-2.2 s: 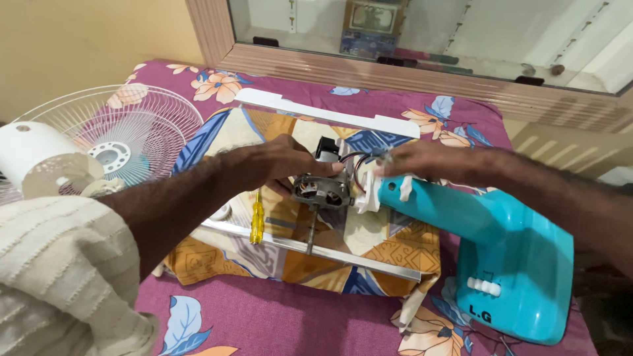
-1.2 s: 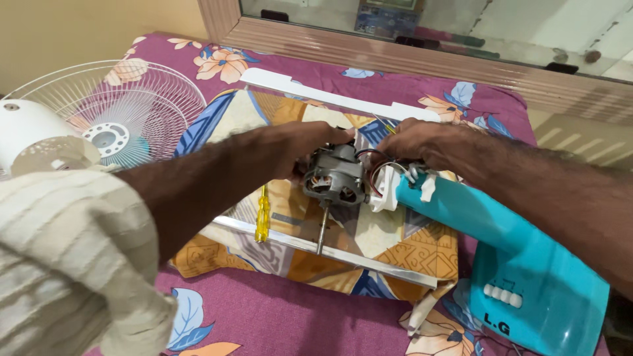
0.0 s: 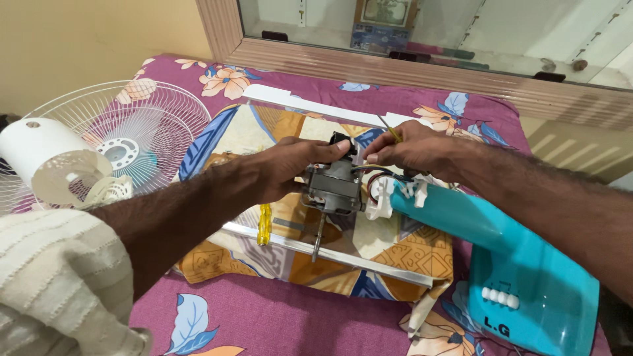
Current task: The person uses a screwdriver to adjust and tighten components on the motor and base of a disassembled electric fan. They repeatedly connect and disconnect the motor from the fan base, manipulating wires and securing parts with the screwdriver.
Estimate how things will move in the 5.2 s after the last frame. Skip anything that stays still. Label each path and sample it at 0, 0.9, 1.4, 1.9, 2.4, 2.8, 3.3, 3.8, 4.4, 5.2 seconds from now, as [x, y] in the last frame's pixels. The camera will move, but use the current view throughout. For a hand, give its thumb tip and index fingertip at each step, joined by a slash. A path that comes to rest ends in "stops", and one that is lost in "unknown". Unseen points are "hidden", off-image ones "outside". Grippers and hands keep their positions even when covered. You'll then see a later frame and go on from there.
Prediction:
yellow-handled screwdriver: [395, 134] [410, 136] [397, 136] [396, 137] [401, 136] [400, 137] [402, 138] [400, 138] [391, 144] [442, 137]
left hand: [345, 143]/[348, 160] [345, 145]/[340, 162] [345, 145]/[340, 163] [344, 145]/[340, 162] [345, 145]/[341, 163] [344, 145]/[342, 163] [345, 145]/[342, 164] [342, 143]/[337, 166] [341, 144]/[342, 165] [341, 173]/[324, 196]
right hand: [371, 161]/[366, 162] [381, 164]/[381, 165] [373, 162]/[369, 162] [376, 161]/[367, 162] [380, 166]/[370, 158] [378, 166]/[367, 155] [380, 168]/[370, 157] [377, 164]/[369, 158] [371, 164]/[362, 162] [399, 142]/[423, 157]

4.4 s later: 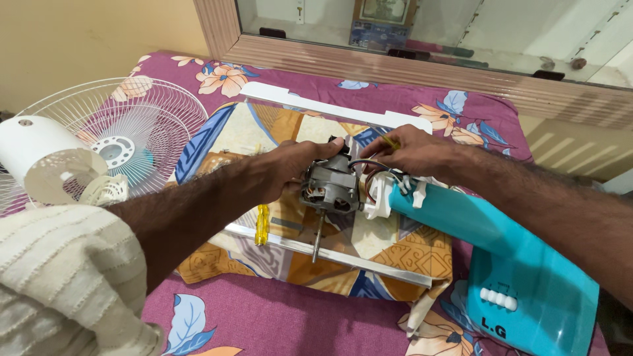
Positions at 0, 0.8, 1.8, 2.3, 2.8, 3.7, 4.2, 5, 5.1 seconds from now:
grey metal fan motor: [331, 185] [332, 189] [321, 206] [306, 195] [315, 199] [327, 203] stops
turquoise fan base with white neck joint: [517, 255] [517, 255] [528, 281] [545, 270] [526, 251] [528, 258] [526, 256] [528, 244] [532, 238]
yellow-handled screwdriver: [390, 142] [441, 136] hidden hidden hidden hidden hidden hidden hidden
left hand: [340, 143]/[340, 164] [340, 172]/[323, 195] [332, 172]/[321, 177] [312, 163]/[303, 170] [319, 173]/[317, 177] [380, 237]/[374, 206] [397, 227]/[387, 219] [403, 243]/[403, 225] [414, 239]/[408, 222]
right hand: [370, 163]/[360, 161] [398, 141]/[422, 156] [422, 236]/[426, 186] [455, 230]/[458, 180] [448, 232]/[431, 181] [446, 227]/[438, 180] [445, 218]/[439, 175] [442, 222]/[424, 178] [450, 226]/[425, 188]

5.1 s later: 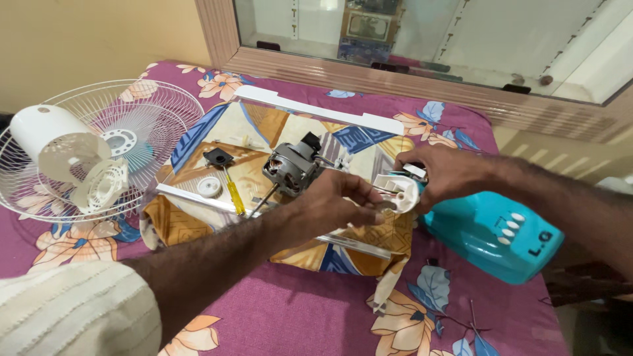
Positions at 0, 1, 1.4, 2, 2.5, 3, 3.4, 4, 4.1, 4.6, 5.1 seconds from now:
turquoise fan base with white neck joint: [485, 222] [448, 275] [451, 284] stops
yellow-handled screwdriver: hidden hidden hidden [529, 235] outside [571, 208] [577, 208] [569, 206] [566, 206] [543, 208] [542, 210]
left hand: [380, 220]/[378, 208] [436, 195]/[437, 183] [499, 224]/[500, 203] [510, 227]/[504, 211] [519, 229]/[511, 219] [521, 220]/[518, 214] [518, 223]/[514, 214] [519, 221]/[515, 213] [519, 222]/[515, 214] [523, 225]/[521, 223] [528, 229]/[524, 226]
right hand: [416, 213]/[396, 181] [431, 221]/[441, 180] [471, 237]/[469, 204] [496, 258]/[486, 201] [609, 199]/[606, 187] [579, 197]/[595, 223] [572, 191]/[594, 221] [566, 190]/[586, 208] [566, 188]/[586, 208] [555, 203]/[574, 196] [550, 202]/[571, 200]

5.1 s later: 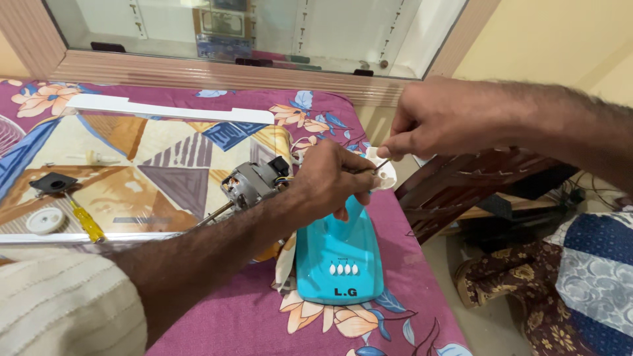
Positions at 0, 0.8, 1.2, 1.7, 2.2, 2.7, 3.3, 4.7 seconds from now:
yellow-handled screwdriver: [384, 162] [386, 163] [388, 164] [415, 224] [433, 136] [416, 160] [419, 160] [401, 165]
right hand: [385, 154]/[401, 150] [395, 159]/[402, 156] [405, 160]/[406, 156] [414, 209]/[405, 203] [421, 169]/[416, 170] [417, 152]/[428, 158] [407, 147]/[422, 174] [410, 160]/[416, 163]

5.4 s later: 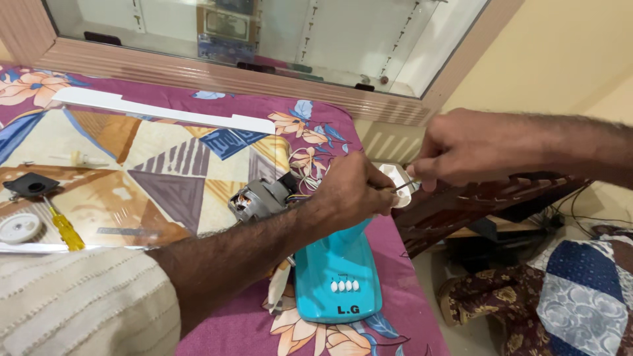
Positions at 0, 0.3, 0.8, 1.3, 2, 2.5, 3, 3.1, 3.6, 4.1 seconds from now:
yellow-handled screwdriver: [409, 183] [407, 182] [413, 180] [414, 180] [409, 181] [405, 180] [403, 180] [402, 180] [426, 160] [415, 172]
right hand: [413, 179]/[428, 188] [420, 181]/[425, 176] [426, 187]/[441, 181] [422, 176]/[432, 188] [415, 177]/[426, 189] [440, 181]/[413, 167] [431, 184]/[413, 173] [440, 191]/[417, 176] [411, 174]/[422, 164] [416, 177]/[413, 164]

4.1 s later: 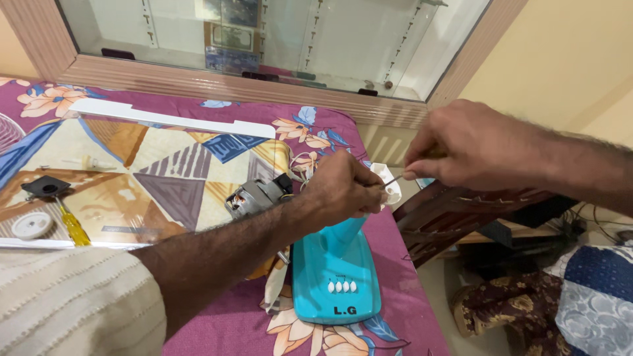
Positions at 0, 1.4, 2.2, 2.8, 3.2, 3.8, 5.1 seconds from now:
yellow-handled screwdriver: [408, 172] [395, 180] [407, 165] [408, 165] [418, 165] [393, 173] [428, 145]
left hand: [383, 194]/[382, 194] [382, 194]/[382, 192] [383, 194]/[382, 195] [381, 194]/[382, 193] [381, 194]/[379, 192] [382, 190]/[378, 193] [359, 174]/[366, 169]
right hand: [408, 176]/[406, 164] [406, 176]/[421, 170] [411, 167]/[412, 172] [403, 173]/[403, 167] [417, 176]/[419, 166] [382, 188]/[393, 187] [395, 170]/[394, 162]

